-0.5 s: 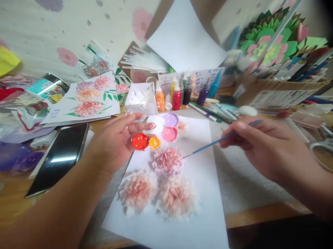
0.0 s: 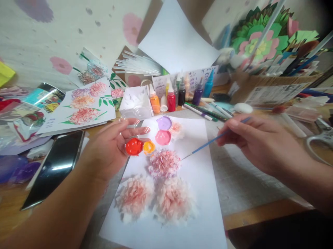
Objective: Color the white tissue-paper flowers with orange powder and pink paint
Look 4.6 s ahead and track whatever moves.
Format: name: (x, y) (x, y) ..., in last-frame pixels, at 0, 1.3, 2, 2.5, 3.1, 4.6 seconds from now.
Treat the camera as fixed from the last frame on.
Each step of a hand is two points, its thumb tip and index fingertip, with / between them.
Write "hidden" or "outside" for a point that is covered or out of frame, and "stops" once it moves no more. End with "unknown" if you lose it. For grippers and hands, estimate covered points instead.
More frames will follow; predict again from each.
thin blue paintbrush: (215, 139) (219, 142) (245, 119) (221, 142) (216, 138) (215, 140)
right hand: (224, 120)/(222, 130) (230, 126)/(224, 140) (260, 106)/(257, 112) (222, 131)/(222, 143) (219, 128)/(219, 140) (218, 132)/(215, 143)

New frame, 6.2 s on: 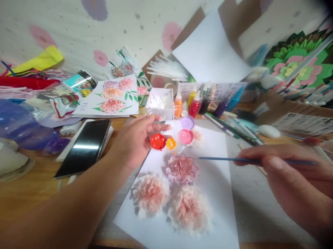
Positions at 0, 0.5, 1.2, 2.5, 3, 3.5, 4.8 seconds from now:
clear plastic paint palette: (171, 131) (173, 133) (179, 142) (182, 139) stops
thin blue paintbrush: hidden hidden (291, 151) (260, 170) (254, 170) (254, 175) hidden
left hand: (157, 119)/(160, 119) (156, 118)/(160, 119) (164, 124)/(171, 127) stops

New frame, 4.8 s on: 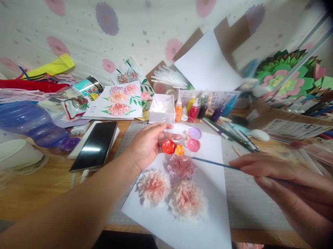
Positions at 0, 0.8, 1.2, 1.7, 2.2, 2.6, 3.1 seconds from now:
thin blue paintbrush: hidden (243, 172) (239, 165) (238, 165) (234, 167) (237, 173) (242, 166)
left hand: (167, 126)/(171, 128) (168, 126)/(172, 128) (169, 128)/(172, 128) (169, 128)/(173, 129) (170, 128)/(174, 129) (171, 128)/(173, 131) (171, 132)/(168, 133)

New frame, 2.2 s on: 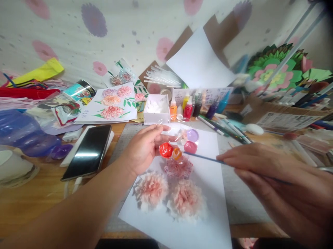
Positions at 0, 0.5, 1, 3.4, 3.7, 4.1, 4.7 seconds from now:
thin blue paintbrush: (229, 164) (232, 171) (237, 163) (234, 172) (239, 173) (240, 175) (247, 174)
left hand: (165, 128)/(169, 129) (166, 128)/(169, 131) (166, 132)/(164, 134) (166, 130)/(161, 131) stops
right hand: (246, 174)/(230, 168) (245, 176)/(228, 172) (246, 169)/(231, 164) (243, 165)/(236, 167) (246, 170)/(238, 171) (250, 172)/(242, 171) (255, 170)/(246, 170)

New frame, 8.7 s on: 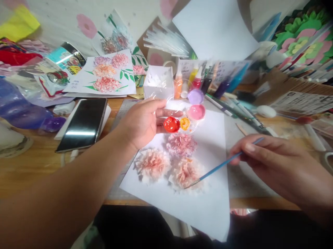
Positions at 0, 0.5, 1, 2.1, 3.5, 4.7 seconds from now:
clear plastic paint palette: (184, 112) (184, 111) (186, 117) (186, 119) (187, 117) (188, 121)
thin blue paintbrush: (225, 163) (225, 157) (254, 120) (251, 130) (231, 152) (252, 132)
left hand: (169, 102)/(164, 105) (168, 103)/(165, 106) (169, 107)/(165, 109) (171, 108)/(167, 110) (173, 106)/(168, 109) (173, 110)/(169, 112)
right hand: (243, 143)/(238, 150) (238, 134)/(235, 146) (302, 104)/(277, 115) (286, 119)/(279, 120) (247, 138)/(242, 143) (283, 127)/(273, 126)

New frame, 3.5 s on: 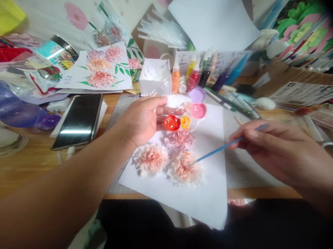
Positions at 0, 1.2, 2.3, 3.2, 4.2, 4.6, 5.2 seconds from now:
thin blue paintbrush: (229, 145) (250, 124) (235, 148) (225, 138) (222, 138) (225, 138) (230, 140)
right hand: (244, 130)/(240, 135) (281, 118)/(271, 117) (252, 127)/(246, 134) (239, 119)/(239, 125) (235, 119)/(235, 127) (239, 120)/(240, 128) (245, 122)/(243, 128)

